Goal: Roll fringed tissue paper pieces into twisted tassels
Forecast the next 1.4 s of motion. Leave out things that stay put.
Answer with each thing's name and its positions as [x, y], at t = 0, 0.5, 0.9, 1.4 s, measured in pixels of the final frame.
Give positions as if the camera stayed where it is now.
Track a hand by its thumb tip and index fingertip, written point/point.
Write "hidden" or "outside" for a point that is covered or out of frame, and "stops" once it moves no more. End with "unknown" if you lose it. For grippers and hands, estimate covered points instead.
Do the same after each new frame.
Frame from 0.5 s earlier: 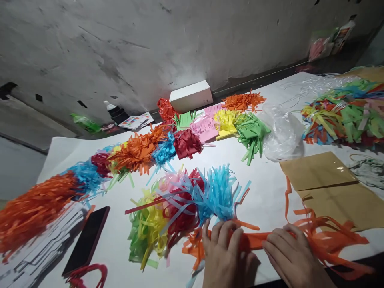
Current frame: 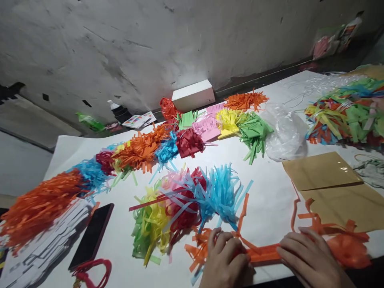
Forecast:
orange fringed tissue paper roll: [265, 254] [264, 251] [267, 273] [269, 261]
left hand: [248, 252]/[250, 259] [246, 248]/[251, 253] [264, 274]/[258, 276] [246, 253]/[252, 260]
right hand: [291, 261]/[277, 254] [287, 256]/[272, 249] [288, 280]/[277, 276] [292, 255]/[281, 259]

